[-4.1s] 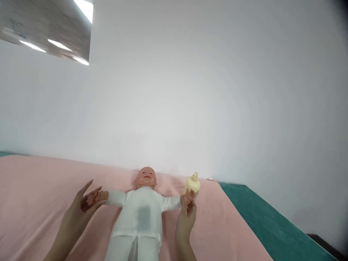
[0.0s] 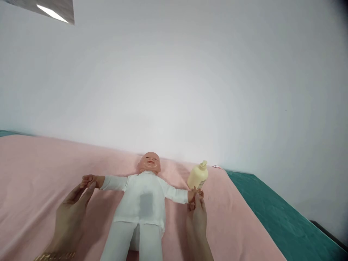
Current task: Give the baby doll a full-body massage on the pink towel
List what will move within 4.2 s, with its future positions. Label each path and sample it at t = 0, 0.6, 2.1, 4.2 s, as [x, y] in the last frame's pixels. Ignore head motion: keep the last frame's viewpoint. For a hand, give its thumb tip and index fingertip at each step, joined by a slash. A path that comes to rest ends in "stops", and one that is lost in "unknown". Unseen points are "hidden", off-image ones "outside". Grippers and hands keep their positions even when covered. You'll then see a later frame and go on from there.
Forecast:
left hand: [97, 184]/[91, 181] [131, 209]/[139, 203] [98, 185]/[93, 181] [94, 183]/[91, 183]
right hand: [198, 191]/[196, 189] [152, 214]/[148, 205] [197, 193]/[194, 191] [194, 190]/[194, 190]

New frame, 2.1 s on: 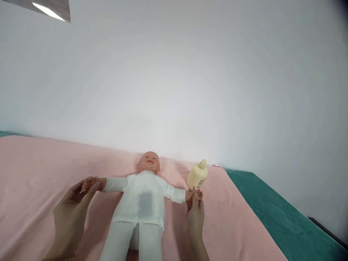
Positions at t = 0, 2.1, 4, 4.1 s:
right hand: [196, 192]/[193, 189] [194, 189]/[193, 189] [195, 192]/[193, 197] [196, 191]/[193, 190]

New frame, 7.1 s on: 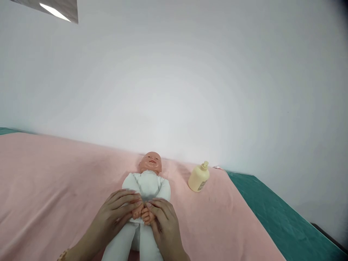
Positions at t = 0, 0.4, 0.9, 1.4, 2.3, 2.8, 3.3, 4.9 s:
left hand: [132, 209]/[141, 204] [123, 191]/[122, 184] unknown
right hand: [153, 214]/[146, 205] [170, 202]/[173, 190] [198, 194]/[193, 195] [197, 193]/[194, 190] [154, 213]/[149, 202] [196, 192]/[195, 192] [190, 188]/[189, 183] [177, 165]/[178, 163]

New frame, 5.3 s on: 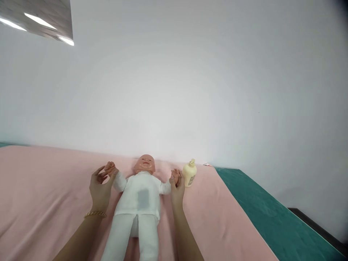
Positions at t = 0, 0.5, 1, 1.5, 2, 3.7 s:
left hand: [116, 171]/[105, 166] [107, 214]/[102, 203] [110, 198]/[98, 189] [126, 163]/[122, 159] [132, 161]/[129, 162] unknown

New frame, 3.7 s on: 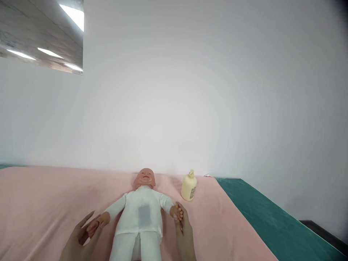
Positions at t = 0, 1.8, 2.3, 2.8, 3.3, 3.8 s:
right hand: [175, 211]/[175, 204] [176, 203]/[179, 191] [173, 243]/[177, 224] [176, 218]/[179, 208] [171, 180]/[170, 179] [161, 179]/[162, 177]

